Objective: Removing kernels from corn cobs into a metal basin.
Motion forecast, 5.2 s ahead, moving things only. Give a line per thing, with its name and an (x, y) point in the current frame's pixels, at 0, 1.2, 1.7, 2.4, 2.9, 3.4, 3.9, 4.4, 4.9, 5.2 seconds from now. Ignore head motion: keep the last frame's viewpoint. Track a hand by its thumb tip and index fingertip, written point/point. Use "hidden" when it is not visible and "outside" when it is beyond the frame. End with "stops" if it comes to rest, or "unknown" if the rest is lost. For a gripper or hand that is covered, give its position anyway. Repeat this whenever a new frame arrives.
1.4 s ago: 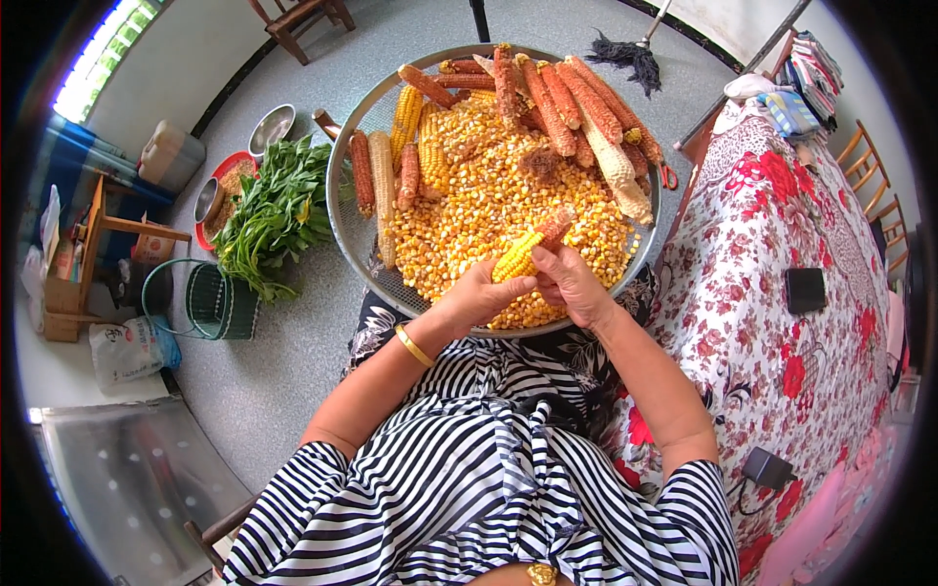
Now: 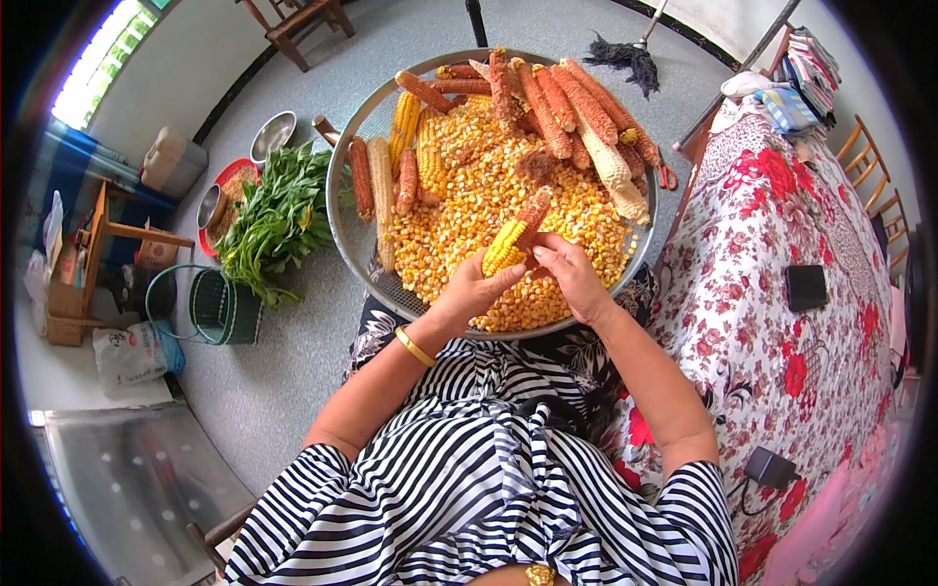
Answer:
left hand: (523, 268)/(522, 271) (518, 254)/(523, 269) (513, 253)/(516, 272) (510, 253)/(512, 272) (511, 253)/(512, 273) (509, 251)/(508, 274) (510, 252)/(513, 270) (517, 261)/(511, 249) (513, 255)/(518, 262) (512, 251)/(513, 268)
right hand: (537, 250)/(520, 244) (549, 237)/(548, 266) (544, 238)/(548, 267) (540, 242)/(540, 262) (536, 245)/(537, 263) (535, 246)/(532, 264) (539, 244)/(528, 257) (554, 228)/(540, 257) stops

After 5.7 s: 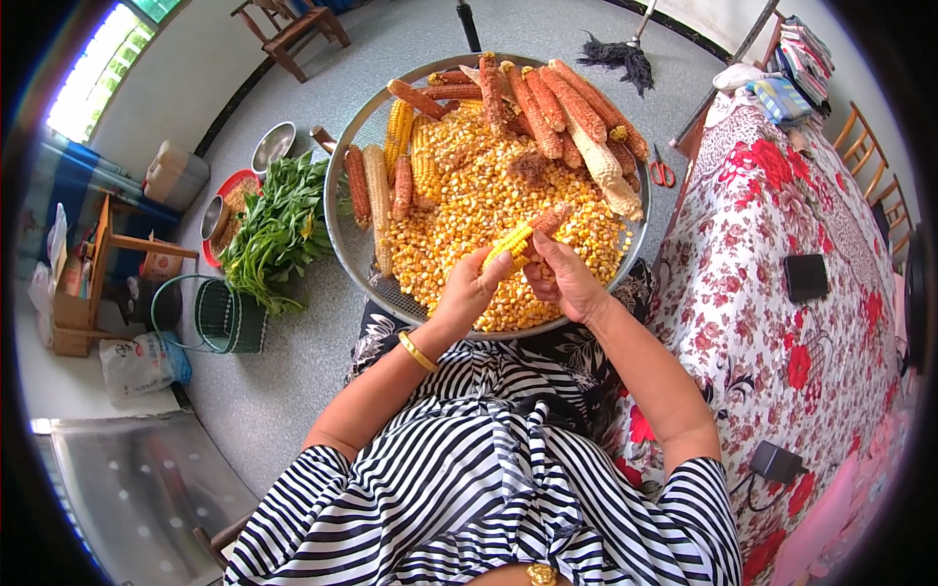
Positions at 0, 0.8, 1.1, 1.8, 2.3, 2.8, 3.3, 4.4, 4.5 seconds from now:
half-shelled yellow corn cob with red core: (525, 237) (523, 238) (527, 238) (516, 212) (535, 232) (533, 235) stops
left hand: (506, 253)/(511, 264) (504, 251)/(506, 270) (509, 256)/(512, 265) (490, 242)/(495, 226) (503, 251)/(509, 268) (503, 250)/(501, 274) (495, 249)/(491, 274) stops
right hand: (535, 236)/(532, 256) (533, 239)/(530, 253) (526, 248)/(524, 259) (538, 239)/(521, 225) (548, 226)/(541, 243) (539, 233)/(542, 260) stops

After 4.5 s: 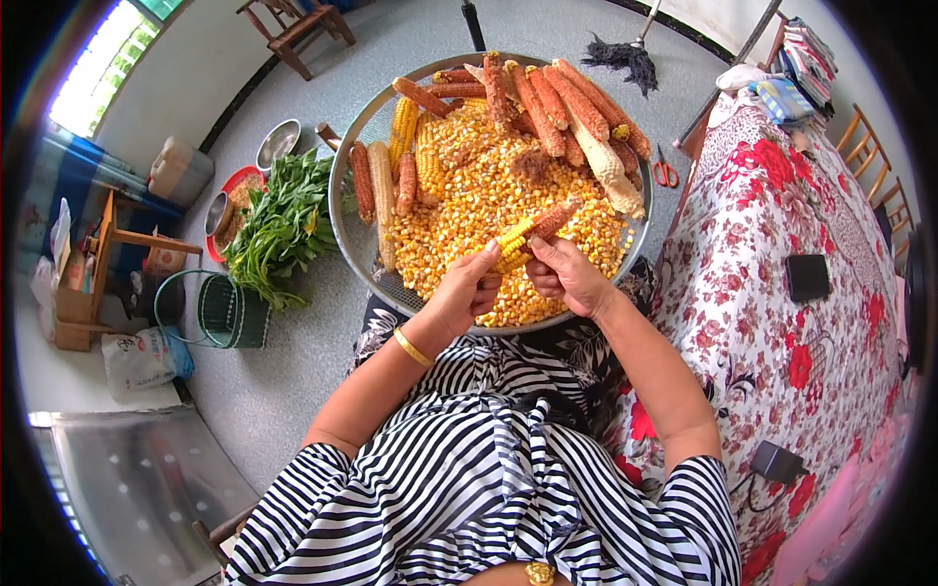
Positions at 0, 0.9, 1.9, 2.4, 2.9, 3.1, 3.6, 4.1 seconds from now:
left hand: (494, 244)/(489, 266) (505, 245)/(494, 270) (498, 243)/(496, 265) (499, 243)/(494, 268) (499, 243)/(498, 264) (497, 243)/(500, 258) (505, 248)/(507, 279) (506, 249)/(498, 288)
right hand: (535, 236)/(541, 258) (532, 239)/(537, 260) (532, 242)/(538, 261) (528, 242)/(527, 257) (529, 248)/(529, 259) (537, 239)/(532, 248) (549, 222)/(550, 248) (546, 229)/(542, 245)

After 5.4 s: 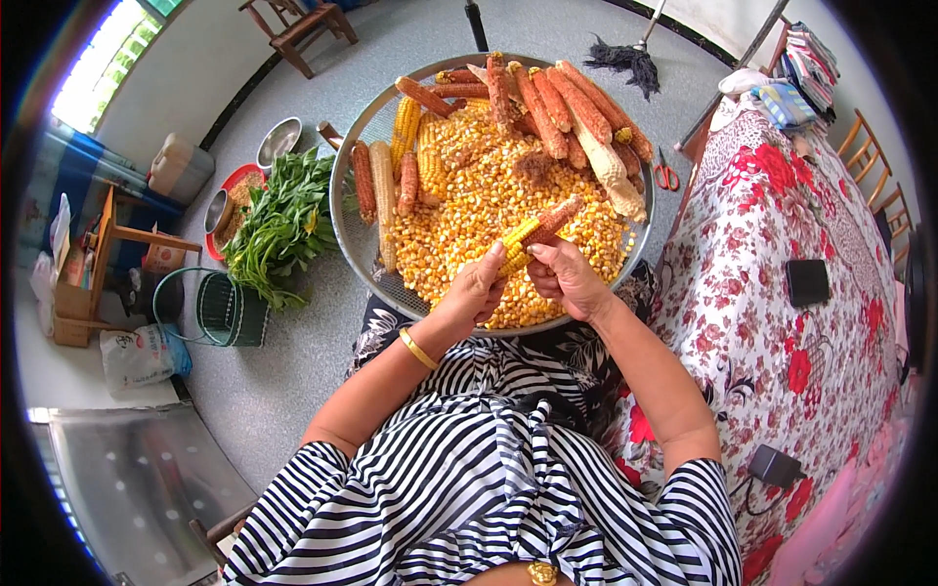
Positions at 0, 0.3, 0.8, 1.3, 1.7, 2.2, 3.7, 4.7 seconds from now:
left hand: (498, 245)/(488, 287) (512, 251)/(502, 287) (503, 247)/(493, 282) (508, 255)/(509, 280) (504, 250)/(501, 288) (507, 251)/(497, 287) (508, 251)/(494, 287) (509, 256)/(511, 271)
right hand: (536, 242)/(535, 256) (530, 247)/(533, 261) (538, 245)/(528, 251) (553, 225)/(546, 245) (553, 225)/(540, 236) (553, 223)/(547, 248) (535, 241)/(541, 260) (556, 223)/(540, 226)

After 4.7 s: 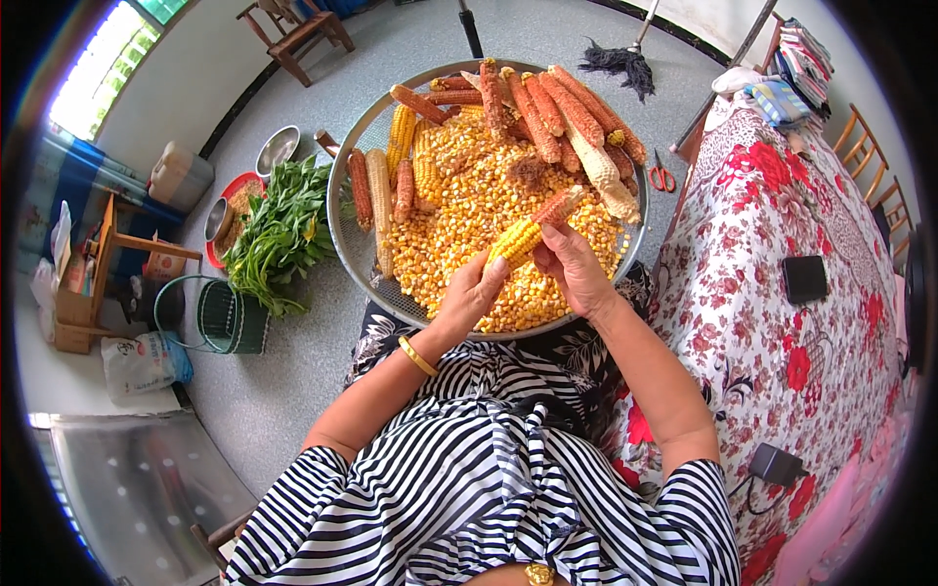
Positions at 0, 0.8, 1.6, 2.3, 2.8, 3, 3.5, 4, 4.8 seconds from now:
left hand: (504, 261)/(507, 275) (510, 266)/(503, 287) (501, 258)/(498, 293) (500, 256)/(496, 291) (502, 259)/(498, 294) (504, 259)/(497, 291) (498, 252)/(490, 285) (505, 252)/(503, 277) (518, 261)/(517, 289)
right hand: (549, 227)/(534, 230) (542, 234)/(540, 259) (538, 239)/(542, 263) (532, 247)/(537, 262) (528, 246)/(532, 266) (531, 240)/(534, 262) (527, 245)/(531, 261) (535, 248)/(527, 249) (552, 229)/(558, 254)

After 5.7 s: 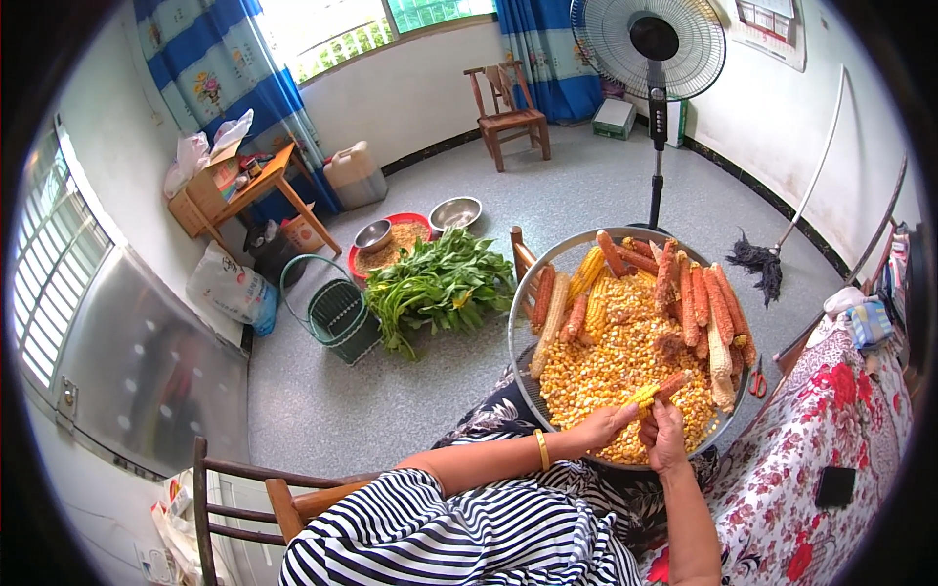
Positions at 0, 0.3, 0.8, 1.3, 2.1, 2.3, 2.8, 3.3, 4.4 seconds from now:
right hand: (663, 396)/(659, 413) (655, 398)/(649, 412) (654, 402)/(648, 412) (657, 397)/(649, 406) (664, 392)/(652, 415) (662, 393)/(650, 414) (657, 396)/(648, 415) (652, 398)/(643, 415) (647, 401)/(638, 414)

